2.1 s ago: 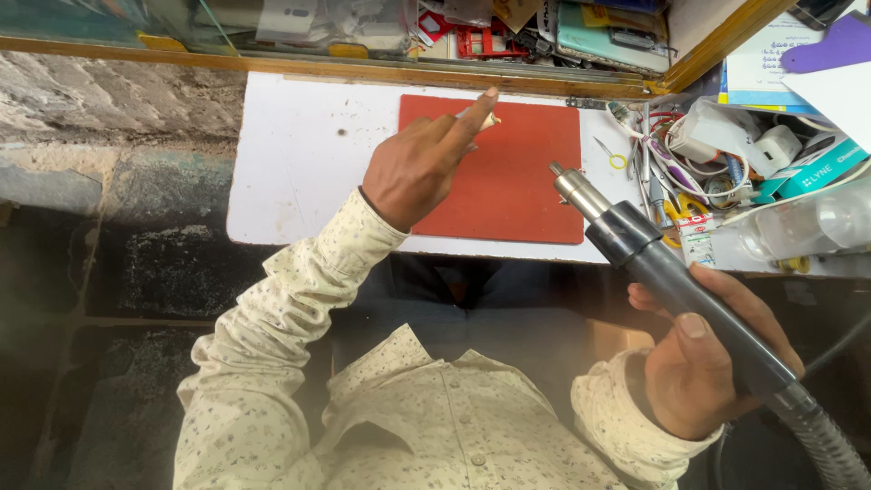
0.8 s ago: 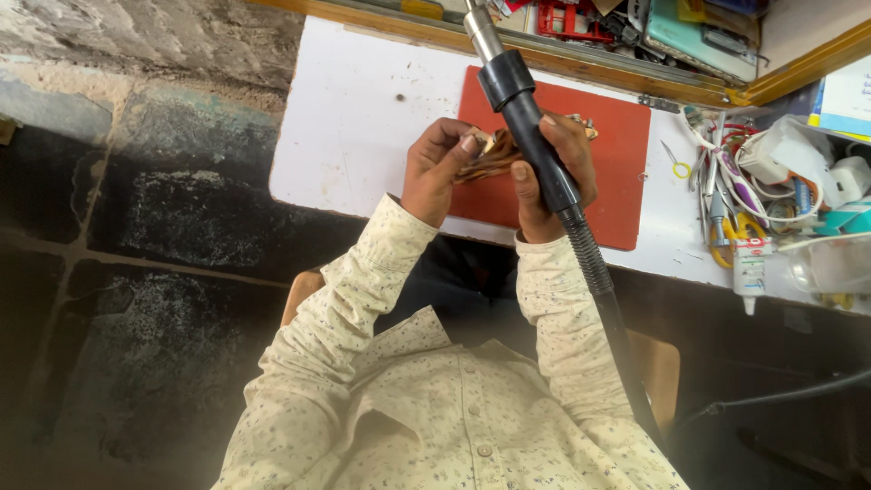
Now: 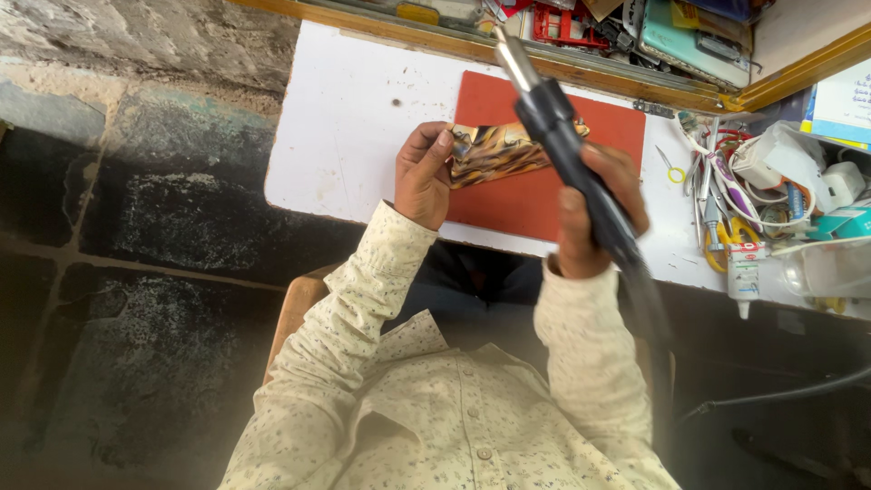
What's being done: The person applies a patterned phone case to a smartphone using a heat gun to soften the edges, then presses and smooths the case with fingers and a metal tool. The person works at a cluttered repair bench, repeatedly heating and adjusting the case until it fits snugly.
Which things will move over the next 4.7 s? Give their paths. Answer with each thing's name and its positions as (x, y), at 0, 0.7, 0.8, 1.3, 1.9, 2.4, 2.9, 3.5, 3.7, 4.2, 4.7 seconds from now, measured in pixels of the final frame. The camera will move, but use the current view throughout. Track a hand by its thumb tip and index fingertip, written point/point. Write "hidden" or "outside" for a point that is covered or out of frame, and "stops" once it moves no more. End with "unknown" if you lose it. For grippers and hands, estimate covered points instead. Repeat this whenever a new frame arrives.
black heat gun with metal nozzle: (565, 150) hidden hidden hidden hidden (595, 306) hidden (585, 317) (614, 295) (617, 305) (604, 321)
right hand: (564, 197)/(588, 155) (561, 324)/(574, 281) (552, 327)/(567, 282) (561, 315)/(575, 272) (560, 321)/(575, 278) (581, 309)/(601, 269) (560, 324)/(576, 281) (567, 323)/(581, 281) (591, 307)/(608, 269) (575, 312)/(592, 271) (561, 326)/(576, 285)

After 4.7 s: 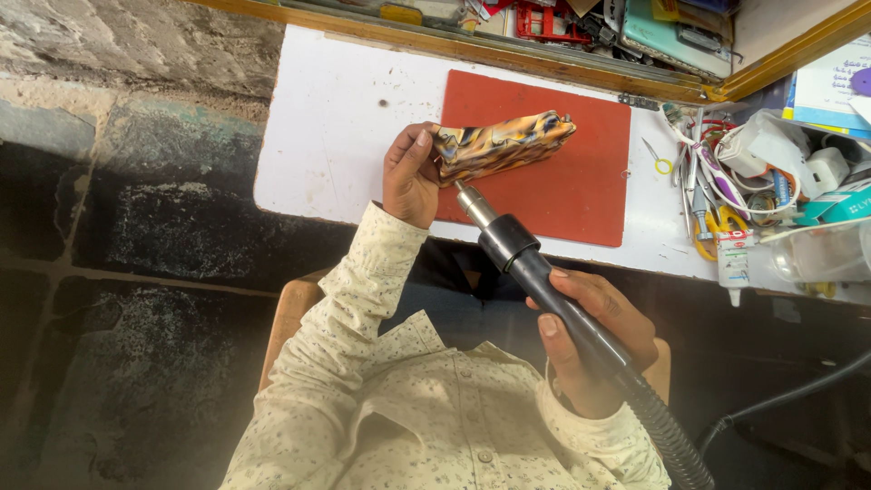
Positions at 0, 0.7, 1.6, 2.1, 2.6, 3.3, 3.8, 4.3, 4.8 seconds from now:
black heat gun with metal nozzle: (533, 272) (529, 270) (545, 268) (653, 185) (583, 136) stops
smartphone with orange patterned cover: (502, 146) (502, 146) (505, 146) (506, 147) (505, 145) (467, 159) (465, 159) (466, 163) (459, 163)
left hand: (423, 136)/(435, 136) (423, 136)/(435, 134) (424, 136)/(434, 137) (442, 147)/(440, 135) (435, 144)/(438, 134) (428, 140)/(440, 138) (402, 135)/(401, 121) (453, 167)/(446, 150) (428, 153)/(438, 148)
right hand: (548, 315)/(561, 274) (537, 313)/(550, 272) (554, 310)/(567, 269) (670, 233)/(678, 187) (588, 254)/(527, 243) (458, 160)/(459, 127) (462, 153)/(462, 146) (455, 152)/(460, 147) (449, 156)/(456, 148)

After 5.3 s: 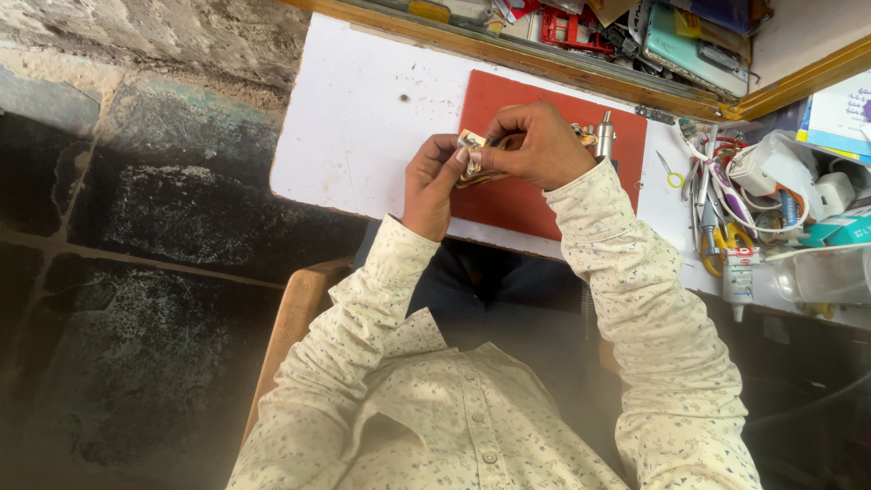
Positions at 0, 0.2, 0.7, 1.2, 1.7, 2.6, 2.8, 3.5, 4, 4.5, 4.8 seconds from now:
left hand: (464, 148)/(471, 145) (466, 151)/(470, 146) (471, 178)/(460, 166) (476, 179)/(483, 165) (466, 181)/(478, 165) (466, 159)/(475, 147) (473, 154)/(477, 137) (484, 133)/(474, 120) (474, 137)/(457, 134) (491, 167)/(477, 158) (487, 168)/(474, 157)
right hand: (472, 159)/(489, 155) (475, 160)/(489, 155) (477, 159)/(478, 147) (484, 152)/(482, 150) (482, 148)/(484, 149) (485, 155)/(489, 157) (487, 155)/(491, 158) (486, 148)/(496, 153) (486, 149)/(491, 155) (485, 151)/(490, 159) (483, 144)/(486, 152)

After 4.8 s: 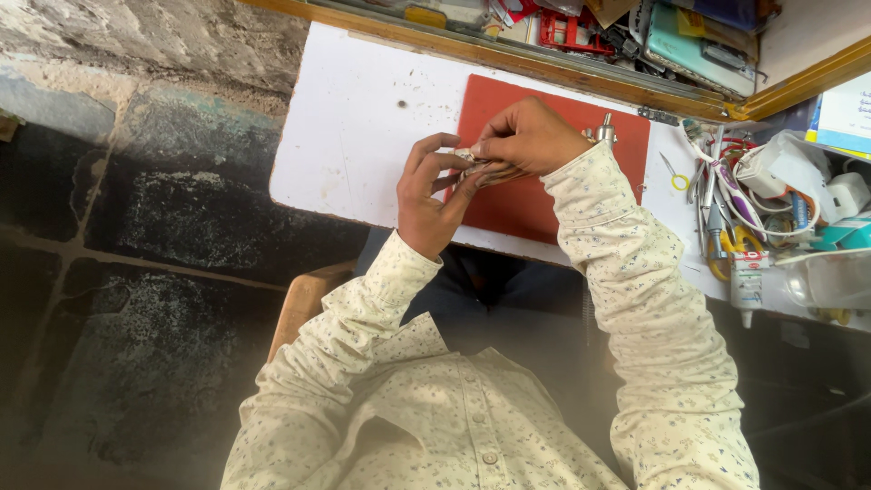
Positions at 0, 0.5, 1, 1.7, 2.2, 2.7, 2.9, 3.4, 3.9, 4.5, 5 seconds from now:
smartphone with orange patterned cover: (495, 170) (490, 169) (496, 168) (499, 169) (484, 177) (501, 163) (509, 169) (541, 147) (561, 129) (571, 132) (600, 139)
left hand: (480, 174)/(467, 163) (480, 175)/(454, 160) (475, 175)/(473, 157) (478, 173)/(470, 163) (477, 179)/(469, 167) (479, 181)/(482, 157) (496, 169)/(506, 160) (532, 128)/(530, 126) (575, 151)/(576, 141) (584, 129)/(581, 90) (588, 144)/(600, 117)
right hand: (477, 150)/(481, 158) (475, 157)/(477, 157) (479, 157)/(482, 157) (478, 156)/(478, 157) (491, 180)/(480, 167) (511, 163)/(503, 148) (529, 162)/(521, 147) (576, 135)/(559, 103) (599, 151)/(581, 119) (578, 142)/(575, 124) (578, 156)/(605, 111)

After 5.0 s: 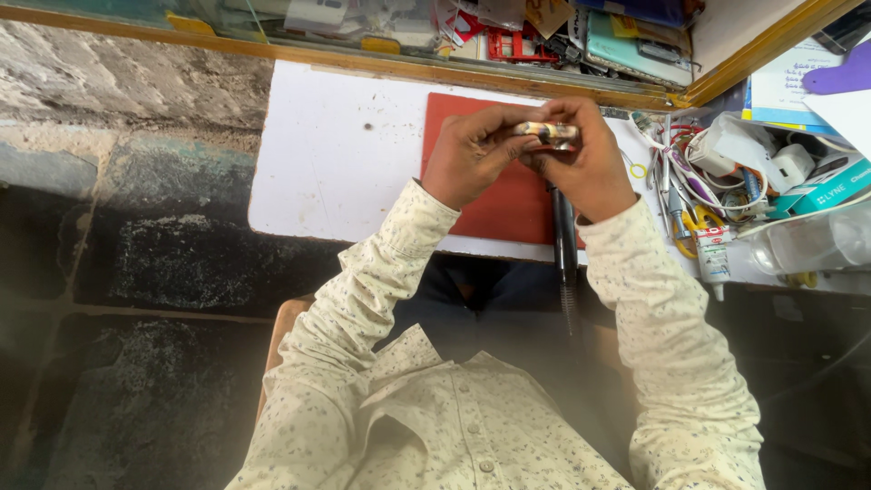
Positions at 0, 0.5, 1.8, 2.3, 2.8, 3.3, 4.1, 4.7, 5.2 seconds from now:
black heat gun with metal nozzle: (562, 211) (562, 211) (718, 290) (616, 288) (614, 283) (608, 277) (697, 263) (716, 253) (772, 250)
smartphone with orange patterned cover: (542, 135) (507, 117) (521, 116) (516, 117) (518, 118) (517, 117) (493, 113) (510, 111) (546, 147)
left hand: (531, 141)/(539, 115) (504, 111)/(500, 99) (520, 132)/(513, 95) (517, 135)/(509, 97) (515, 136)/(483, 80) (513, 134)/(474, 76) (470, 85)/(484, 73) (522, 87)/(504, 71) (524, 137)/(515, 120)
right hand: (525, 153)/(544, 110) (503, 350)/(497, 324) (706, 356)/(756, 340) (627, 339)/(660, 302) (627, 329)/(660, 295) (621, 325)/(650, 293) (689, 322)/(725, 297) (699, 313)/(731, 289) (737, 322)/(791, 311)

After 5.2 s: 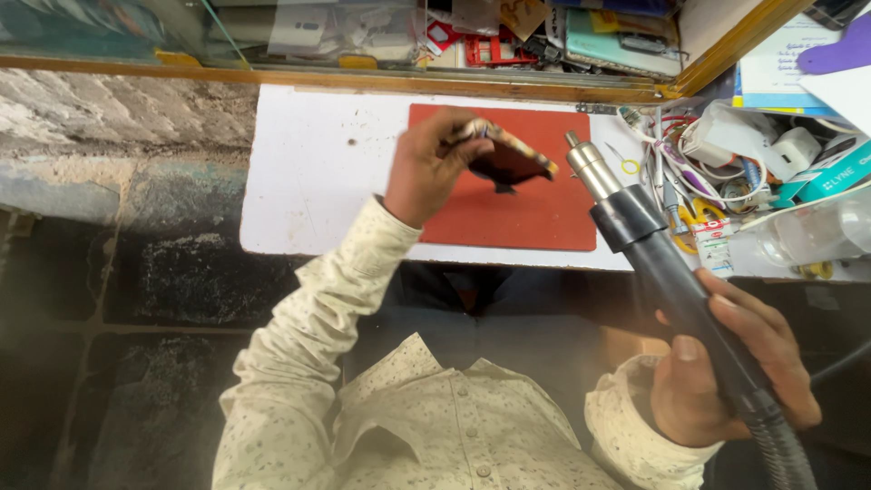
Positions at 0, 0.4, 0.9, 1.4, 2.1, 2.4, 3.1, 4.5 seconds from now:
black heat gun with metal nozzle: (660, 268) (578, 290) (507, 303) (469, 307) (466, 313) (469, 312) (487, 299) (451, 295)
smartphone with orange patterned cover: (509, 155) (495, 179) (471, 190) (468, 197) (469, 199) (469, 199) (469, 179) (464, 194)
left hand: (485, 146)/(476, 131) (461, 188)/(460, 166) (432, 199)/(429, 176) (437, 209)/(429, 172) (441, 215)/(404, 150) (441, 214)/(401, 148) (424, 191)/(425, 173) (421, 203)/(385, 143)
right hand: (688, 331)/(747, 317) (609, 345)/(636, 311) (527, 354)/(556, 321) (486, 354)/(514, 316) (484, 364)/(512, 328) (488, 361)/(517, 322) (507, 349)/(535, 312) (467, 340)/(490, 302)

